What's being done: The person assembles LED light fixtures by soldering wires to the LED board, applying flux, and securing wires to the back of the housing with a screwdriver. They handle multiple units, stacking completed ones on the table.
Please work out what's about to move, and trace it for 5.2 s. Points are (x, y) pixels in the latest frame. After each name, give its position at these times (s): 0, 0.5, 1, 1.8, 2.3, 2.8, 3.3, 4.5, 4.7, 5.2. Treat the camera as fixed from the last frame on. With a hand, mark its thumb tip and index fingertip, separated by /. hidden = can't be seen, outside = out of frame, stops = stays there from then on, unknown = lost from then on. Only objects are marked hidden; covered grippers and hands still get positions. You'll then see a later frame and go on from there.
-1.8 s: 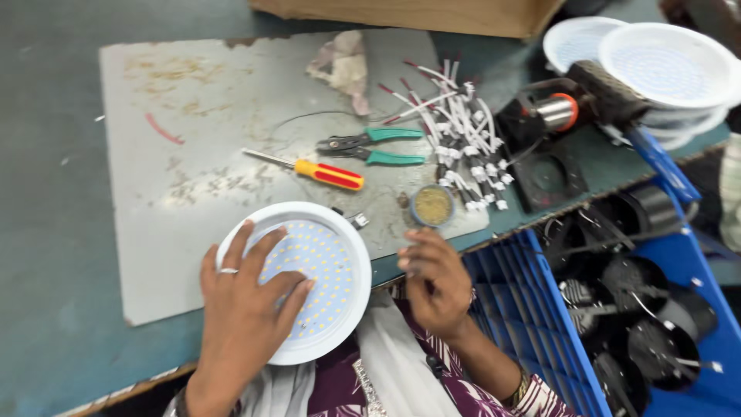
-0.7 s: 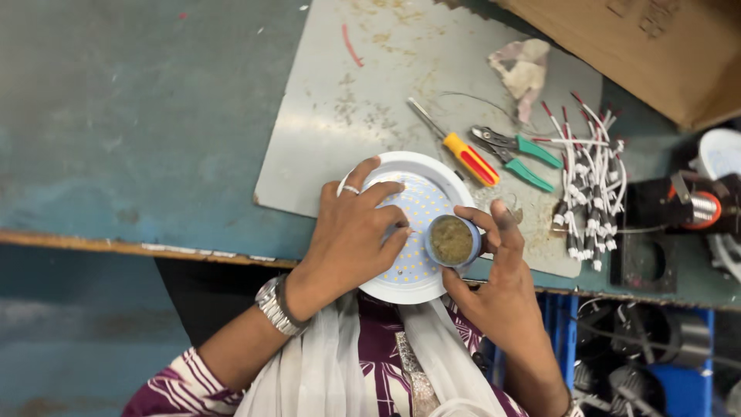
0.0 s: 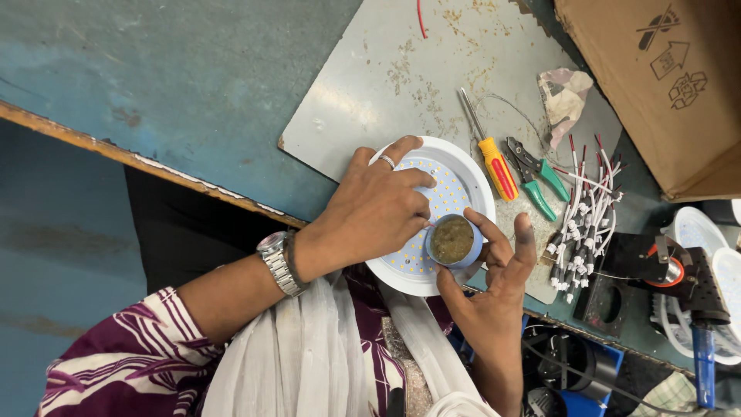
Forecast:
round white LED fixture with wires: (424, 215) (421, 217) (424, 220) (436, 230) (420, 241) (434, 232) (436, 227) stops
small blue flux tin: (453, 241) (447, 242) (485, 258) (529, 263) stops
blue soldering iron: (703, 342) (703, 342) (703, 342) (703, 342) (690, 365) (640, 339) (568, 300) (556, 280) (558, 280) (632, 306)
left hand: (424, 224)/(418, 219) (420, 222)/(414, 217) (421, 224)/(412, 221) (425, 231)/(418, 227) (417, 243)/(415, 235) (424, 234)/(417, 230) (423, 228)/(419, 225) stops
right hand: (440, 270)/(525, 216) (434, 272)/(518, 219) (464, 284)/(563, 248) (535, 286)/(609, 287) (695, 362)/(697, 359) (668, 395)/(659, 392) (572, 291)/(567, 294) (553, 266)/(553, 271) (557, 265)/(555, 271) (642, 298)/(647, 305)

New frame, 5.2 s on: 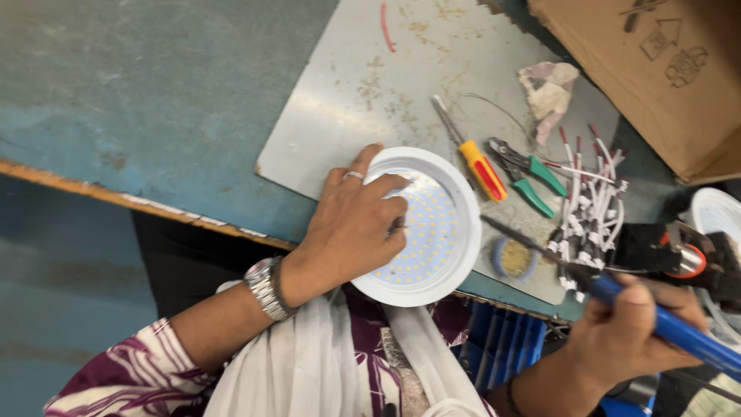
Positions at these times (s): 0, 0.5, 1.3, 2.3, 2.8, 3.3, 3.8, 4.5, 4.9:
round white LED fixture with wires: (406, 227) (394, 217) (307, 169) (379, 212) (430, 226) (403, 244) (402, 236) (403, 237) (394, 236)
blue soldering iron: (625, 299) (639, 304) (602, 326) (634, 343) (594, 280) (504, 238) (508, 271) (592, 313) (587, 274)
left hand: (395, 230)/(392, 224) (352, 218)/(359, 206) (258, 168)/(228, 130) (437, 177)/(449, 167) (409, 222)/(436, 209) (392, 261)/(400, 242) (395, 246)/(401, 235) (397, 251)/(398, 243) (393, 241)/(389, 235)
right hand: (637, 289)/(645, 296) (632, 282)/(637, 292) (596, 308)/(595, 316) (657, 339)/(651, 339) (609, 318)/(610, 281) (503, 269)/(509, 238) (454, 294)/(473, 263) (531, 322)/(551, 306) (484, 274)/(545, 266)

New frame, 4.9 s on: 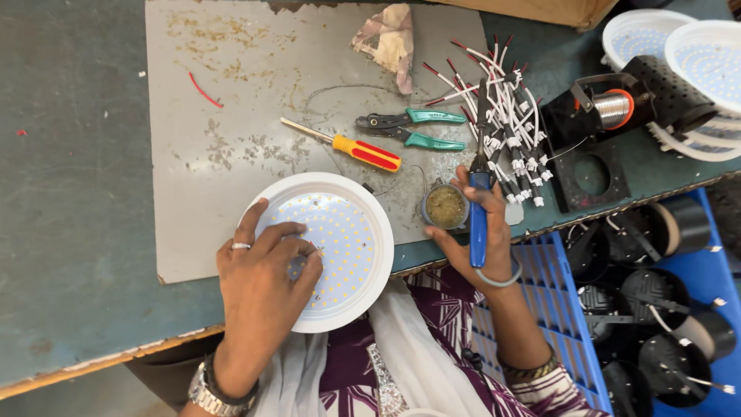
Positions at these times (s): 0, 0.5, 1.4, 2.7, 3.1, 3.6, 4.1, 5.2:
round white LED fixture with wires: (314, 251) (342, 254) (336, 249) stops
small blue flux tin: (445, 206) (413, 244) (366, 254) (470, 187) stops
blue soldering iron: (479, 185) (471, 190) (395, 201) (553, 171) (531, 230) (496, 230) (503, 230) (501, 222)
left hand: (315, 257)/(309, 253) (337, 271)/(338, 260) (335, 259)/(334, 255) (329, 252)/(325, 250) (330, 250)/(328, 243) stops
right hand: (429, 231)/(471, 191) (414, 272)/(461, 214) (372, 283)/(385, 226) (505, 196)/(553, 173) (548, 224)/(550, 205) (497, 218)/(500, 217) (503, 216)/(507, 214) (506, 212)/(505, 210)

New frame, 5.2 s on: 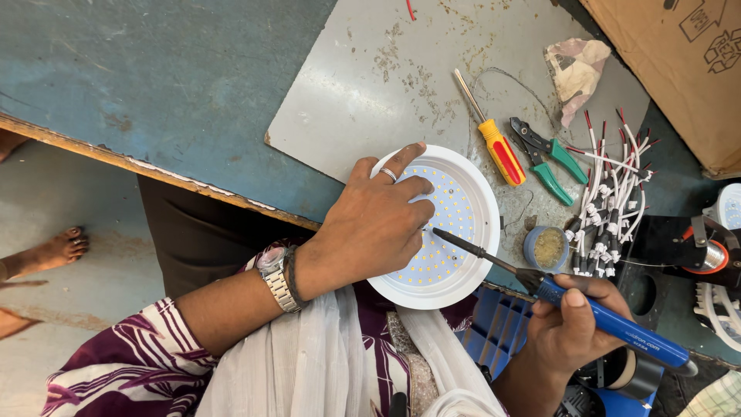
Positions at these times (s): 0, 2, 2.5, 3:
left hand: (411, 226)/(419, 216) outside outside outside

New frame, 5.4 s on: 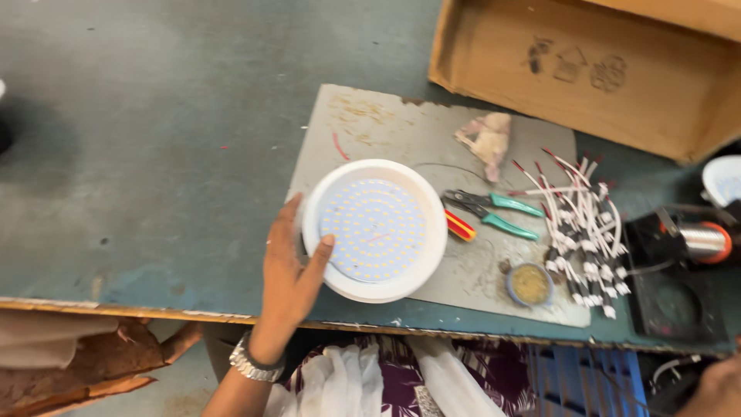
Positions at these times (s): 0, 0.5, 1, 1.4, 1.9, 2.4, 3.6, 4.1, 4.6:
round white LED fixture: (374, 228) (375, 217) (385, 207) (347, 146) (286, 239) (366, 270) (317, 262) (324, 277) (331, 276)
stack of white LED fixtures: (373, 290) (332, 119) stops
yellow and red screwdriver: (452, 221) (452, 221) (452, 221) (452, 221) (452, 221) (452, 221) (420, 329) (416, 331) (415, 333)
left hand: (332, 238)/(303, 200) (419, 290)/(411, 254) (430, 276)/(414, 252) (292, 161)/(310, 152) (244, 257)/(274, 231) (342, 310)/(348, 271) (322, 322)/(317, 320) (330, 340)/(329, 337) (332, 340)/(326, 346)

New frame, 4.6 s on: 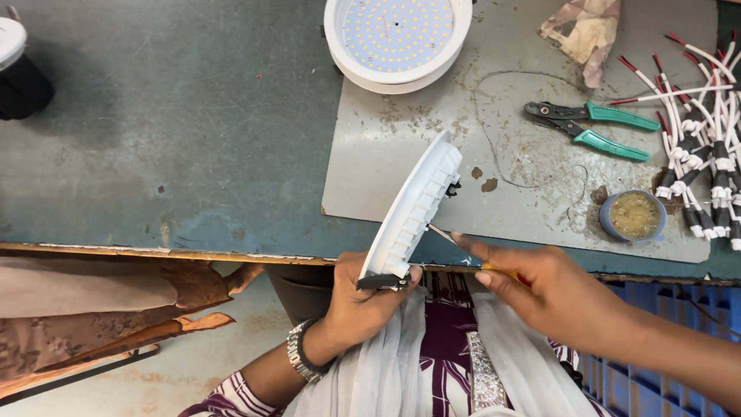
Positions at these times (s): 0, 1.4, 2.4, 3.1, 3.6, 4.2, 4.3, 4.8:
round white LED fixture: (410, 211) (427, 173) (419, 186) (453, 182) (441, 202) (430, 202) (431, 203) (437, 202)
yellow and red screwdriver: (489, 264) (521, 240) (502, 183) stops
short connector wire: hidden hidden (731, 40) (633, 248) (523, 250) (484, 240) (482, 240) (471, 233)
left hand: (416, 275)/(410, 281) (432, 254)/(433, 216) (427, 245)/(421, 232) (462, 246)/(456, 242) (450, 262)/(448, 247) (438, 259)/(437, 253) (438, 259)/(438, 253) (444, 262)/(441, 256)
right hand: (485, 279)/(459, 238) (516, 249)/(511, 215) (728, 36)/(737, 35) (633, 255)/(641, 249) (515, 251)/(511, 245) (472, 235)/(480, 233) stops

